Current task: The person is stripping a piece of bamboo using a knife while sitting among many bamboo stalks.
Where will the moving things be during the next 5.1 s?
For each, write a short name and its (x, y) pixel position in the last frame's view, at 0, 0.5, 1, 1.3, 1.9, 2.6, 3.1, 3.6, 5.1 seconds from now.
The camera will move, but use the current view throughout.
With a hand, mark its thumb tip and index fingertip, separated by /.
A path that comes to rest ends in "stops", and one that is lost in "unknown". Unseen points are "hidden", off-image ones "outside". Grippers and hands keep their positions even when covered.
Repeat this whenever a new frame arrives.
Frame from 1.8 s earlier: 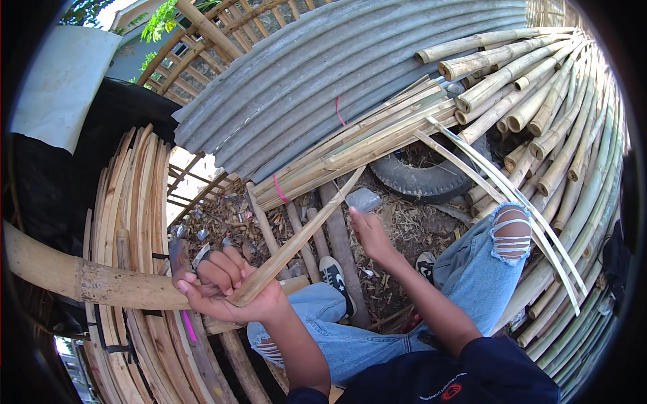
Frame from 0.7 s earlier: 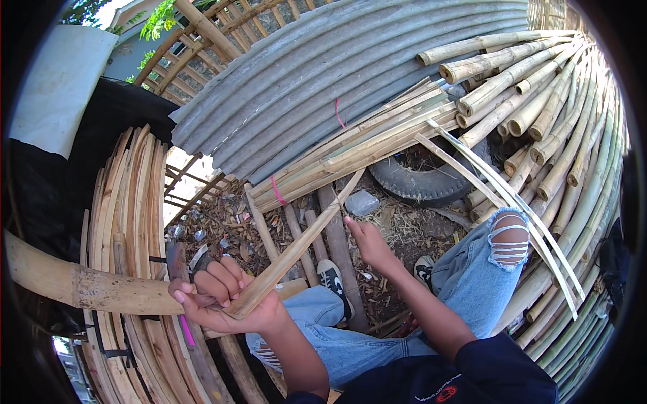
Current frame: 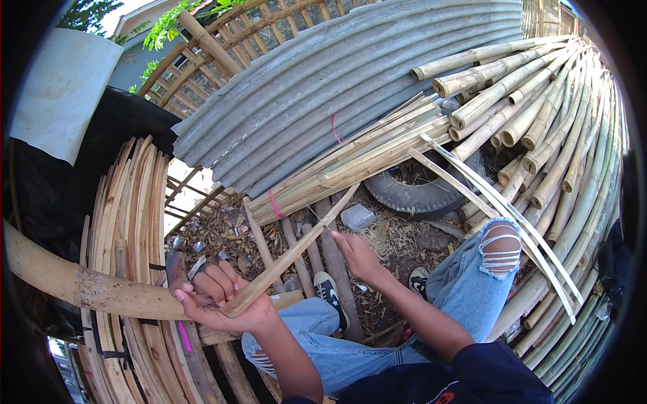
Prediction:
pink-handled knife: (327, 226) (313, 258) (335, 222) (295, 266) (337, 218) (372, 206) (351, 219) (357, 210) (299, 253)
right hand: (337, 235)/(340, 246) (327, 253)/(337, 275) (342, 227)/(351, 244) (312, 270)/(327, 287) (346, 227)/(352, 244) (372, 215)/(376, 231) (356, 225)/(360, 244) (361, 214)/(362, 229) (318, 248)/(337, 270)

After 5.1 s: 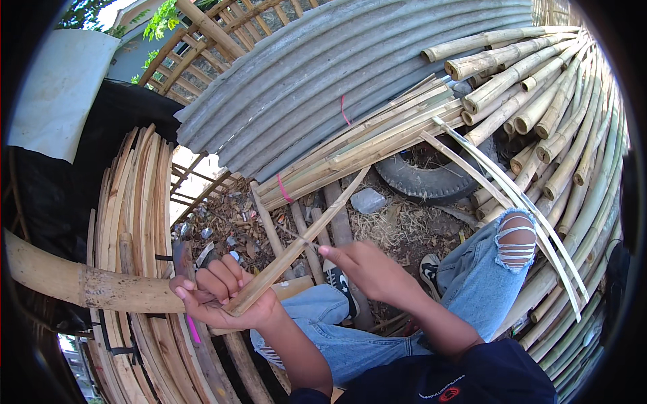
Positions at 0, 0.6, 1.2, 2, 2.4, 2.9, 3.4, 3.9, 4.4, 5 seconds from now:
pink-handled knife: (309, 243) (321, 232) (347, 213) (341, 219) (341, 213) (343, 214) (361, 198) (380, 200) (353, 186) (341, 211)
right hand: (330, 239)/(349, 261) (336, 234)/(341, 247) (352, 223)/(355, 240) (348, 223)/(352, 240) (351, 218)/(355, 240) (347, 221)/(351, 236) (366, 203)/(369, 218) (380, 206)/(384, 217) (362, 192)/(362, 207) (349, 212)/(351, 226)

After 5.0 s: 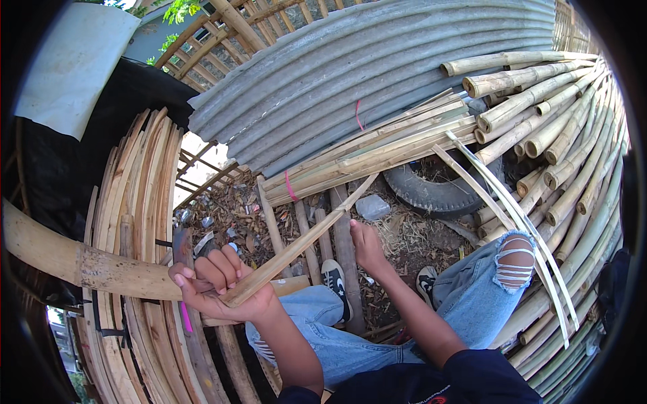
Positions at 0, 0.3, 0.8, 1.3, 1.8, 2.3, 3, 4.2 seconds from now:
split bamboo strip: (306, 240) (308, 241) (305, 240) (319, 234) (319, 235) (308, 236) (317, 229) (294, 250)
pink-handled knife: (349, 215) (360, 198) (357, 208) (385, 192) (383, 194) (358, 207) (381, 199) (325, 248)
left hand: (174, 279)/(189, 275) (176, 282)/(191, 276) (175, 278)/(190, 272) (183, 267)/(201, 265) (186, 270)/(204, 267) (178, 277)/(192, 272) (179, 277)/(196, 273) (181, 275)/(199, 273)
right hand: (357, 217)/(357, 231) (368, 204)/(368, 220) (363, 213)/(361, 223) (390, 198)/(389, 211) (383, 203)/(385, 209) (364, 212)/(366, 220) (384, 205)/(382, 215) (334, 255)/(341, 270)

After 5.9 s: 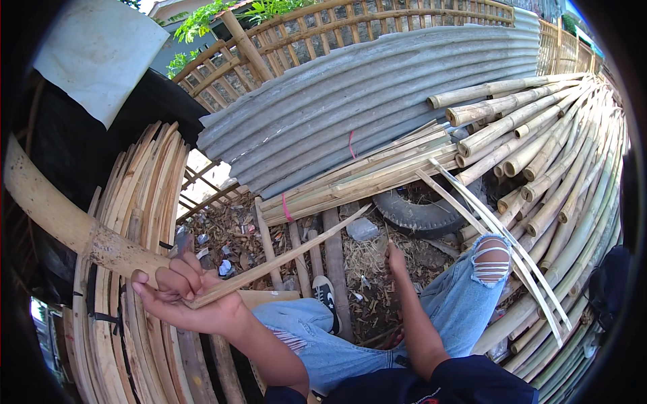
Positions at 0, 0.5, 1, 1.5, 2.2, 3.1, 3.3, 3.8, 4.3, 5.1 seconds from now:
split bamboo strip: (286, 257) (276, 231) (263, 206) (239, 219) (251, 217) (262, 224) (267, 231) (270, 232) (270, 234) (279, 237)
pink-handled knife: (387, 234) (371, 211) (321, 196) (305, 205) (304, 219) (326, 226) (309, 236) (331, 228) (312, 231) (308, 236)
left hand: (137, 284)/(152, 275) (122, 213)/(153, 228) (263, 206)/(220, 188) (261, 211)/(244, 203) (262, 206)/(245, 197) (257, 212)/(246, 216) (259, 220)/(250, 221) (245, 227)/(241, 228) (247, 240)/(243, 233) (252, 246)/(252, 239)
right hand: (388, 240)/(387, 256) (351, 233)/(366, 231) (308, 221)/(317, 200) (305, 228)/(318, 241) (313, 235)/(315, 260) (331, 236)/(333, 259) (317, 245)/(319, 271) (334, 237)/(335, 253) (320, 241)/(323, 255) (321, 244)/(322, 260)

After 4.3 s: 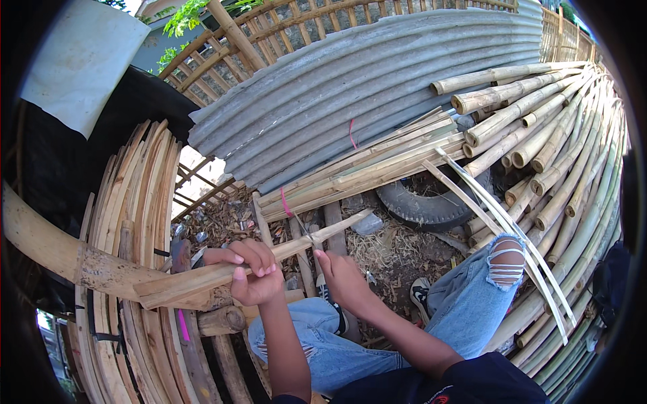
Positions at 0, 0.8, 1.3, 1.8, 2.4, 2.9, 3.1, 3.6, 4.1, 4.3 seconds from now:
split bamboo strip: (263, 259) (274, 262) (281, 258) (281, 262) (281, 262) (297, 262) (297, 256) (296, 258) (280, 257) (286, 259)
pink-handled knife: (310, 240) (307, 246) (342, 237) (318, 245) (346, 240) (314, 256) (326, 240) (313, 247) (293, 246) (333, 243)
left hand: (238, 268)/(233, 259) (244, 276)/(243, 266) (246, 278)/(244, 266) (252, 290)/(245, 272) (247, 288)/(242, 274) (260, 302)/(253, 287) (246, 291)/(241, 278) (244, 294)/(239, 280) (223, 286)/(223, 274) (237, 289)/(235, 275)
right hand: (320, 252)/(324, 265) (322, 255)/(323, 269) (347, 245)/(351, 265) (328, 252)/(328, 269) (349, 248)/(349, 258) (323, 263)/(319, 274) (335, 250)/(334, 265) (321, 257)/(321, 270) (303, 258)/(306, 267) (332, 254)/(334, 267)

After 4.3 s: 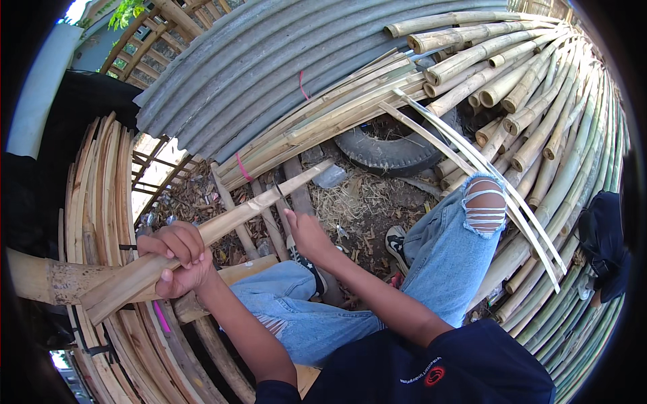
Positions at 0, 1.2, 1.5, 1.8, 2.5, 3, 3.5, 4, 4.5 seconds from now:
pink-handled knife: (283, 202) (271, 203) (298, 200) (275, 209) (260, 211) (264, 215) stops
left hand: (167, 273)/(167, 258) (177, 277)/(175, 262) (181, 279)/(178, 263) (181, 280)/(178, 265) (188, 288)/(182, 268) (186, 286)/(180, 269) (177, 282)/(175, 267) (176, 278)/(174, 263) (180, 284)/(177, 266)
right hand: (283, 214)/(290, 228) (281, 210)/(287, 226) (305, 212)/(309, 219) (283, 219)/(288, 234) (272, 216)/(280, 233) (274, 223)/(283, 234) (272, 229)/(284, 235) (280, 223)/(288, 242) (277, 224)/(284, 237)

